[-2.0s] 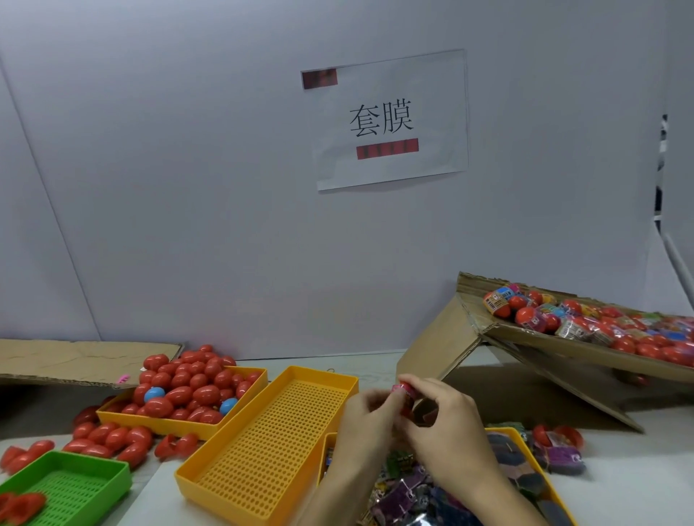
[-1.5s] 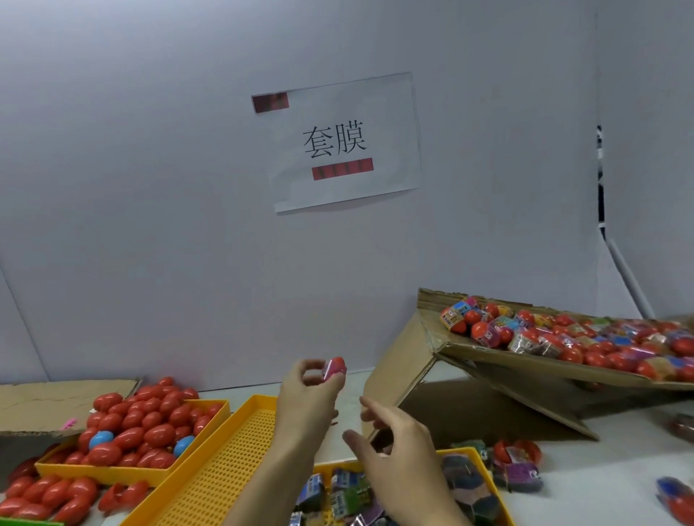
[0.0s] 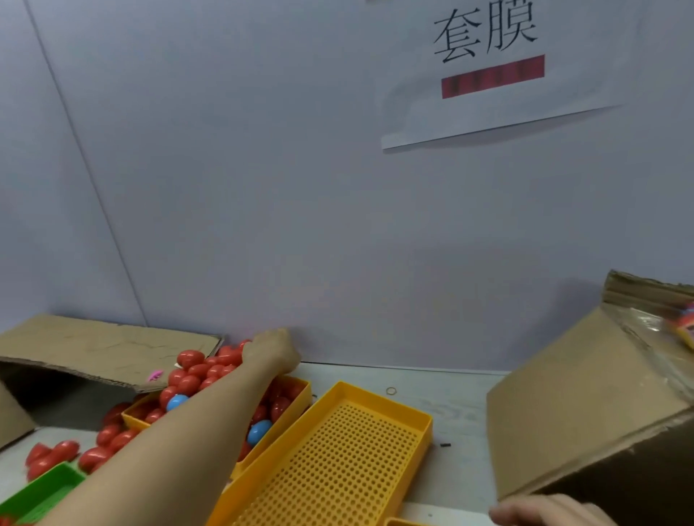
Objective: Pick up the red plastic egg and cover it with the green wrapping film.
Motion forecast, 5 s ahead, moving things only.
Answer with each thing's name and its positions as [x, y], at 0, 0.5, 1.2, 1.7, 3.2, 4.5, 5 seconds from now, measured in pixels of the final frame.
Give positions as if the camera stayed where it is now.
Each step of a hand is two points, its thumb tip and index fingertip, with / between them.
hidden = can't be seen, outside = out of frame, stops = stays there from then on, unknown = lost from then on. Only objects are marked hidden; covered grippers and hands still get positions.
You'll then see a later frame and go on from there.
red plastic egg: hidden hidden [407, 385] [465, 458] [442, 457] [441, 464] [452, 460]
green wrapping film: outside outside outside outside [530, 496] [529, 503] [529, 503]

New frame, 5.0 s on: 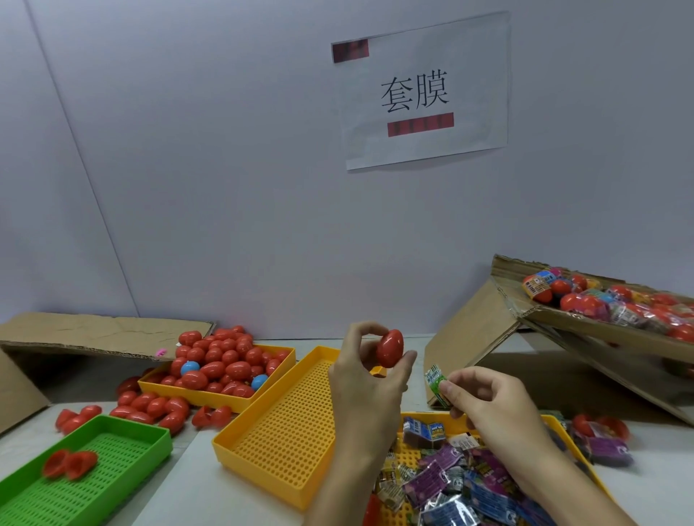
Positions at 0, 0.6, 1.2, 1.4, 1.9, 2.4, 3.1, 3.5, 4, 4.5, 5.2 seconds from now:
red plastic egg: [390, 348] [376, 348] [390, 377] [396, 382] [392, 383] [392, 383] [401, 388] [393, 378] [399, 385] [396, 379] [409, 382]
green wrapping film: [437, 384] [436, 384] [439, 381] [440, 379] [431, 376] [424, 376] [431, 379] [434, 379] [432, 382] [430, 386] [443, 381]
left hand: [420, 350]/[396, 335] [361, 333]/[391, 344] [388, 374]/[391, 369] [429, 376]/[422, 385] [429, 375]/[430, 384] [416, 372]/[424, 382] [431, 381]/[429, 399] [428, 370]/[419, 357] [436, 377]/[431, 385] [423, 373]/[427, 372] [442, 377]/[433, 381]
right hand: [440, 383]/[439, 387] [441, 384]/[438, 384] [444, 377]/[440, 376] [445, 374]/[439, 371] [438, 377]/[434, 373] [439, 381]/[428, 376] [443, 381]/[432, 371] [441, 371]/[435, 370] [442, 373]/[432, 371] [438, 372]/[430, 373] [444, 369]/[437, 376]

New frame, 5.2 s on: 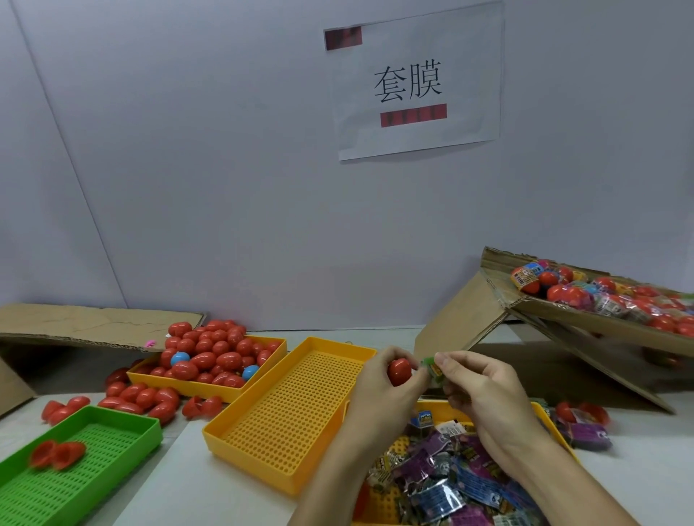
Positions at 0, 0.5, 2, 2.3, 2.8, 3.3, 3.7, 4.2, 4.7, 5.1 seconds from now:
red plastic egg: [399, 371] [412, 368] [420, 366] [418, 366] [419, 365] [419, 366] [420, 367] stops
green wrapping film: [432, 370] [445, 358] [436, 363] [436, 362] [436, 361] [436, 360] [435, 362] [435, 363] stops
left hand: [431, 365]/[422, 369] [423, 366]/[416, 348] [437, 369]/[417, 347] [438, 375]/[419, 349] [440, 373]/[418, 350] [441, 373]/[420, 351] [440, 372]/[425, 355] [439, 375]/[426, 354] [438, 379]/[424, 357] [438, 381]/[426, 361]
right hand: [433, 358]/[427, 364] [450, 348]/[447, 350] [440, 353]/[432, 354] [444, 353]/[435, 351] [442, 354]/[434, 346] [445, 353]/[434, 344] [442, 354]/[430, 347] [442, 355]/[432, 348] [438, 355]/[424, 357] [438, 358]/[425, 362]

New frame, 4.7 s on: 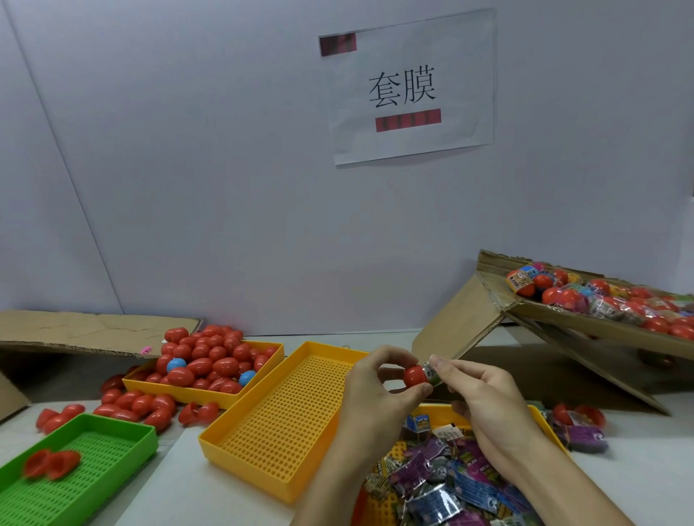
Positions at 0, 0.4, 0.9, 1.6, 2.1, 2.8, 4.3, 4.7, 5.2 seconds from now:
green wrapping film: [430, 373] [431, 373] [424, 367] [419, 358] [419, 358] [415, 364] [418, 372] [420, 372] [415, 377]
left hand: [434, 384]/[421, 362] [435, 385]/[422, 365] [431, 376]/[426, 360] [423, 361]/[415, 358] [418, 359]/[423, 364] [425, 368]/[420, 396] [411, 354]/[433, 390] [409, 356]/[436, 378] [409, 356]/[434, 371]
right hand: [434, 360]/[420, 361] [434, 362]/[422, 367] [424, 360]/[424, 358] [403, 378]/[425, 349] [405, 379]/[423, 350] [403, 391]/[415, 355] [407, 384]/[414, 348] [412, 378]/[420, 344] [404, 386]/[410, 350]

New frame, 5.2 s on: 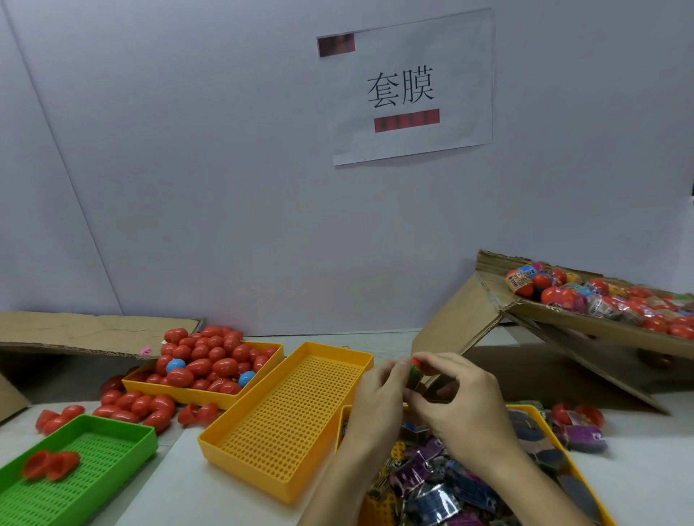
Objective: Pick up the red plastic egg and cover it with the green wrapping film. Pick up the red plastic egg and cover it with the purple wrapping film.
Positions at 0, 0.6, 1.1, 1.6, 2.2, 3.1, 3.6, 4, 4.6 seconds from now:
red plastic egg: [414, 372] [413, 374] [414, 371] [413, 371] [415, 367] [537, 253] hidden hidden hidden
green wrapping film: [413, 377] [412, 380] [414, 371] [413, 369] [415, 363] hidden hidden hidden hidden
left hand: [408, 356]/[433, 371] [402, 356]/[429, 380] [401, 354]/[426, 373] [400, 363]/[423, 373] [406, 359]/[416, 365] [554, 231]/[516, 245] [356, 295]/[359, 299] [245, 332]/[245, 334] [275, 344]/[258, 345]
right hand: [403, 386]/[409, 350] [402, 388]/[405, 352] [410, 384]/[408, 346] [397, 384]/[403, 341] [418, 373]/[411, 336] [424, 372]/[407, 372] [421, 370]/[408, 354] [414, 383]/[400, 371] [413, 381]/[400, 372]

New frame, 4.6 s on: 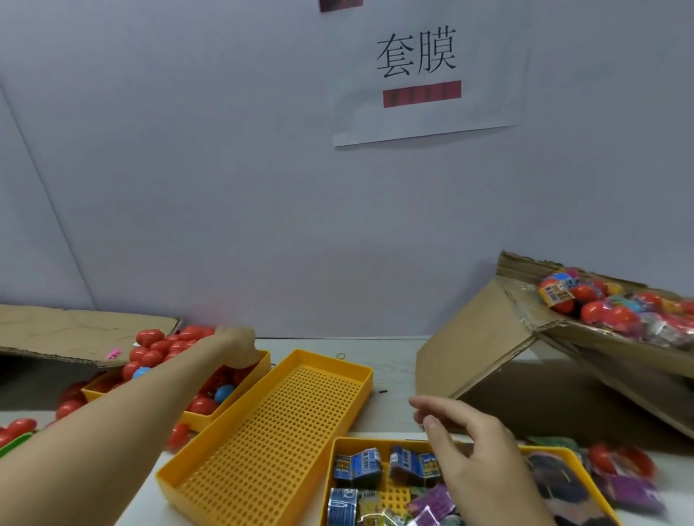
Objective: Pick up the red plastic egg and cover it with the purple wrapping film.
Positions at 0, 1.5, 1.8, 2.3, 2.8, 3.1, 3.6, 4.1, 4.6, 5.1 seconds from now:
red plastic egg: hidden [375, 405] [372, 404] [387, 422] [383, 421] [372, 415] [372, 418] [377, 419] stops
purple wrapping film: [430, 514] [430, 514] [412, 498] [410, 469] [427, 418] [415, 410] [428, 416] [430, 416] [436, 392] [432, 403]
left hand: [261, 350]/[243, 350] [374, 382]/[383, 384] [374, 380]/[383, 381] [385, 395]/[401, 395] [440, 419]/[430, 433] [419, 397]/[415, 432] [415, 389]/[423, 426] [436, 406]/[424, 423] [436, 415]/[420, 404] [435, 415]/[432, 425]
right hand: [422, 415]/[407, 405] [399, 501]/[420, 508] [404, 487]/[420, 504] [417, 458]/[409, 467] [436, 412]/[431, 419] [426, 412]/[418, 407] [431, 413]/[432, 389] [429, 414]/[426, 409] [435, 409]/[433, 406] [440, 406]/[438, 402]

